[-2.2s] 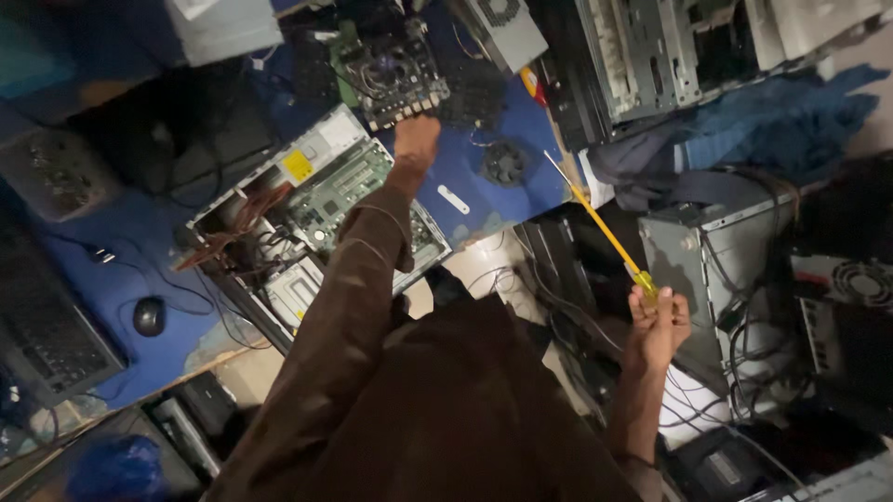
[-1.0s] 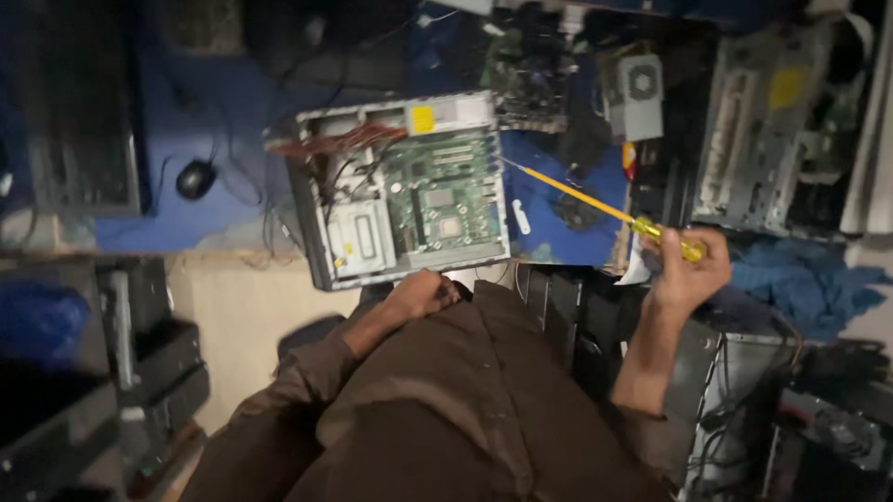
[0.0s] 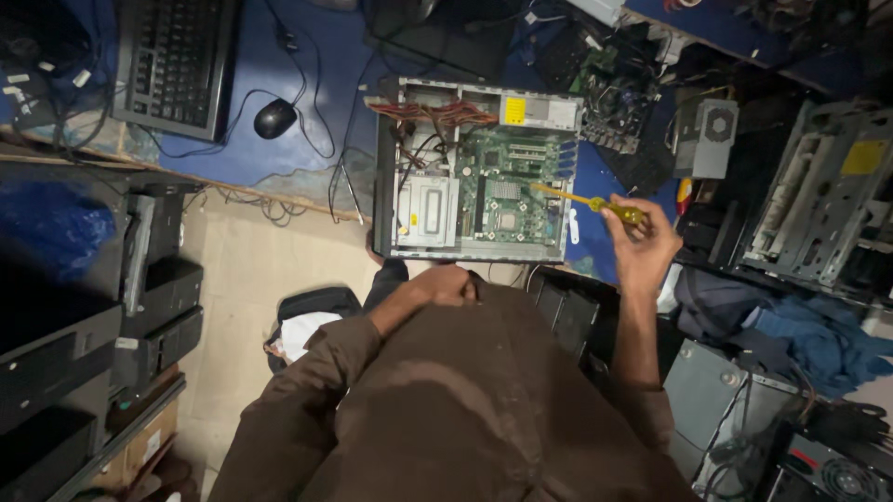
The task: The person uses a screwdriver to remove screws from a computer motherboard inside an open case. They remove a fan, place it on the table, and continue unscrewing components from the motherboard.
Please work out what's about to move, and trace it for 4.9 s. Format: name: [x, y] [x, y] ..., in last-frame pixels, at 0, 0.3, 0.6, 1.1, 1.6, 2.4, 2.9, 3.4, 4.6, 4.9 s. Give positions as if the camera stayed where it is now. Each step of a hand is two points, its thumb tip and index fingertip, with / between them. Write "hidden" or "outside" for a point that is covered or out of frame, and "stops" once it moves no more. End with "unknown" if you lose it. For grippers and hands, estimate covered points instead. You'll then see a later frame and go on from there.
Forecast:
yellow long screwdriver: [589, 201] [583, 205] [604, 222] [631, 228] [636, 220] [629, 185] [636, 176] [635, 174] [636, 167] [629, 168]
left hand: [466, 305]/[470, 302] [472, 292]/[475, 293] [498, 284]/[499, 283] [550, 312]/[532, 316] [547, 297]/[543, 299] [566, 225]/[560, 230] [539, 247]/[536, 246] [543, 251]/[538, 254] stops
right hand: [607, 210]/[622, 199] [610, 214]/[626, 203] [634, 223]/[649, 210] [673, 237]/[688, 222] [681, 240]/[698, 228] [669, 202]/[687, 188] [675, 192]/[693, 176] [672, 190]/[692, 174] [677, 180]/[694, 164] [663, 184]/[679, 166]

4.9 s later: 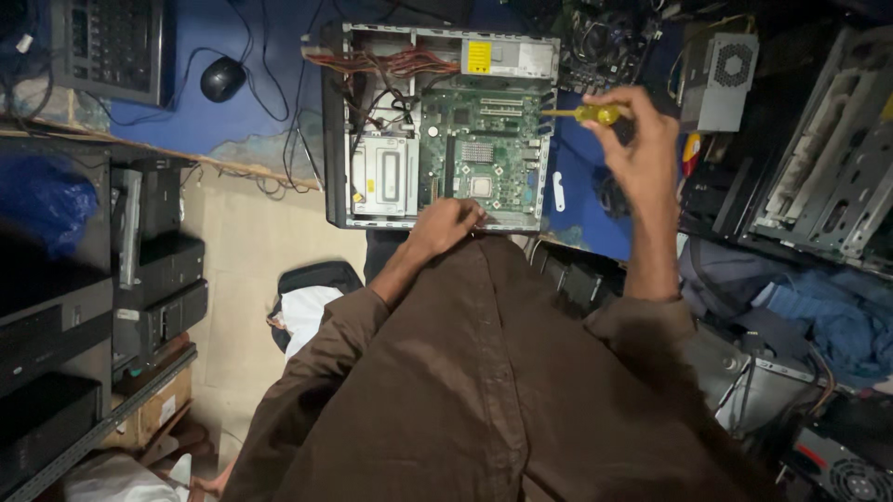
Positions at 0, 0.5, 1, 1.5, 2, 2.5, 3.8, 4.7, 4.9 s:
yellow long screwdriver: [578, 113] [583, 108] [744, 174] [576, 142] [583, 183] [574, 170] stops
left hand: [479, 212]/[479, 214] [479, 208]/[481, 211] [435, 112]/[443, 107] [543, 260]/[544, 259] [514, 239]/[520, 236] [520, 247]/[525, 240] [372, 145]/[366, 132] [426, 151]/[433, 142] [411, 141]/[414, 113]
right hand: [584, 121]/[598, 97] [582, 115]/[604, 95] [856, 178]/[850, 151] [575, 139]/[580, 117] [561, 140]/[559, 120] [601, 129]/[605, 120] [395, 137]/[394, 137] [447, 157]/[443, 158] [438, 131]/[439, 129]

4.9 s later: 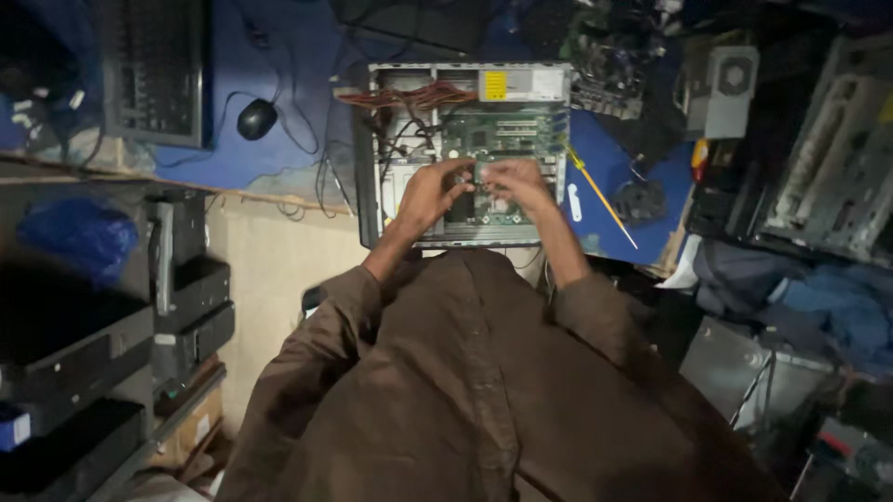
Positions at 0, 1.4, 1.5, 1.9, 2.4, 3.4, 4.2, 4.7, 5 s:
yellow long screwdriver: [597, 192] [597, 192] [597, 192] [597, 192] [597, 192] [583, 181] [636, 158] [526, 104] [522, 109]
left hand: [470, 187]/[472, 161] [326, 198]/[334, 194] [328, 201]/[335, 196] [332, 205]/[340, 200] [348, 204]/[354, 201] [442, 175]/[448, 174] [420, 165]/[426, 162] [425, 155]/[428, 146] [440, 139]/[449, 135]
right hand: [485, 173]/[484, 170] [459, 115]/[462, 101] [459, 119]/[469, 105] [463, 122]/[479, 113] [469, 119]/[480, 117] [567, 165]/[588, 147] [630, 134]/[643, 135] [511, 112]/[512, 101] [508, 115]/[512, 102]

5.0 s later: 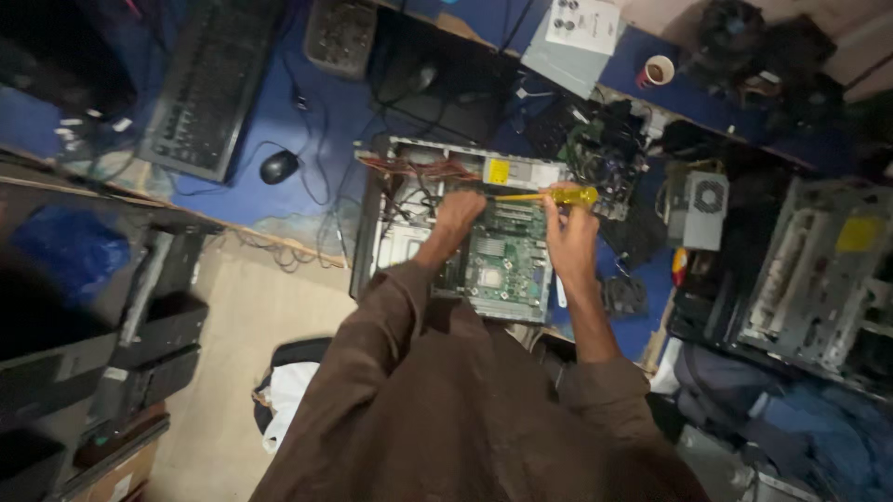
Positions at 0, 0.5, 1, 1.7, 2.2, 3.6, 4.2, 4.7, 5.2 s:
yellow long screwdriver: [541, 197] [555, 202] [548, 198] [536, 192] [523, 186] [506, 174] [501, 165] [503, 173] [505, 174]
left hand: [466, 212]/[474, 210] [470, 207]/[470, 211] [465, 207]/[466, 212] [466, 213]/[464, 214] [462, 209]/[463, 210] [495, 190]/[498, 178] [491, 177]/[496, 165] [497, 181]/[505, 163] [494, 181]/[497, 149]
right hand: [548, 198]/[552, 188] [563, 207]/[567, 197] [551, 204]/[553, 192] [542, 196]/[543, 186] [520, 192]/[526, 180] [491, 162]/[513, 161] [497, 169]/[513, 148] [505, 177]/[513, 153] [510, 181]/[512, 161]

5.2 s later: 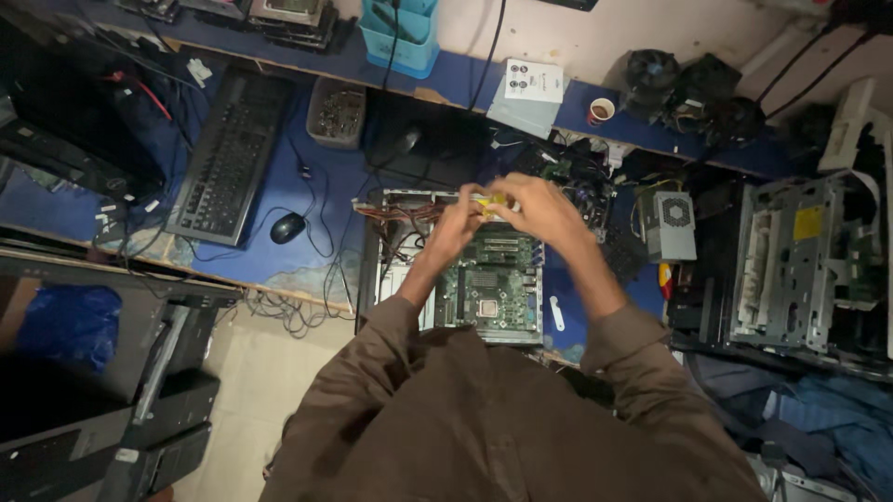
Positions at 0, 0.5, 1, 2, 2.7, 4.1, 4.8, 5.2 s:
yellow long screwdriver: [487, 206] [493, 204] [495, 206] [453, 241] [451, 259] [417, 272] [420, 271] [424, 276]
left hand: [481, 219]/[480, 190] [493, 219]/[481, 188] [483, 228]/[490, 198] [468, 238]/[468, 232] [468, 260]/[467, 256] [431, 270]/[429, 266] [432, 271]/[431, 264] [439, 275]/[438, 268]
right hand: [491, 209]/[490, 193] [489, 203]/[499, 191] [490, 204]/[505, 196] [613, 278]/[608, 269] [602, 320]/[631, 292] [591, 263]/[598, 260] [592, 259]/[595, 255] [586, 257]/[589, 251]

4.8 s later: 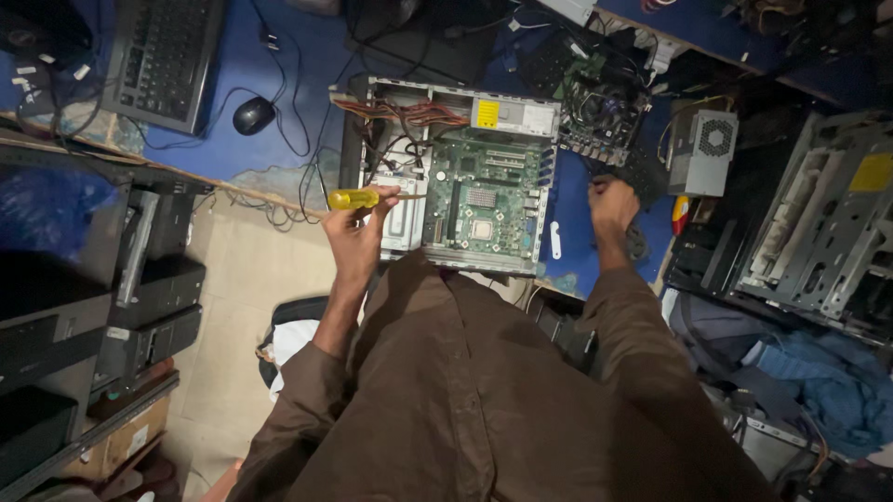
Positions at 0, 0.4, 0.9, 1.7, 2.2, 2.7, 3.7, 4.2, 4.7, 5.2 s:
yellow long screwdriver: [375, 198] [381, 204] [384, 204] [396, 198] [392, 204] [397, 204] [417, 203] [411, 204] [359, 199] [331, 169]
left hand: [391, 199]/[391, 190] [399, 204]/[399, 195] [403, 206]/[402, 196] [414, 198]/[412, 188] [410, 206]/[409, 195] [417, 203]/[416, 194] [432, 206]/[434, 197] [425, 207]/[428, 196] [371, 202]/[371, 192] [343, 178]/[345, 165]
right hand: [591, 185]/[596, 181] [585, 182]/[591, 175] [579, 191]/[592, 183] [577, 193]/[589, 177] [586, 177]/[591, 173] [592, 162]/[594, 158] [572, 194]/[574, 190] [537, 169]/[535, 162] [517, 167]/[513, 164] [511, 161]/[510, 164]

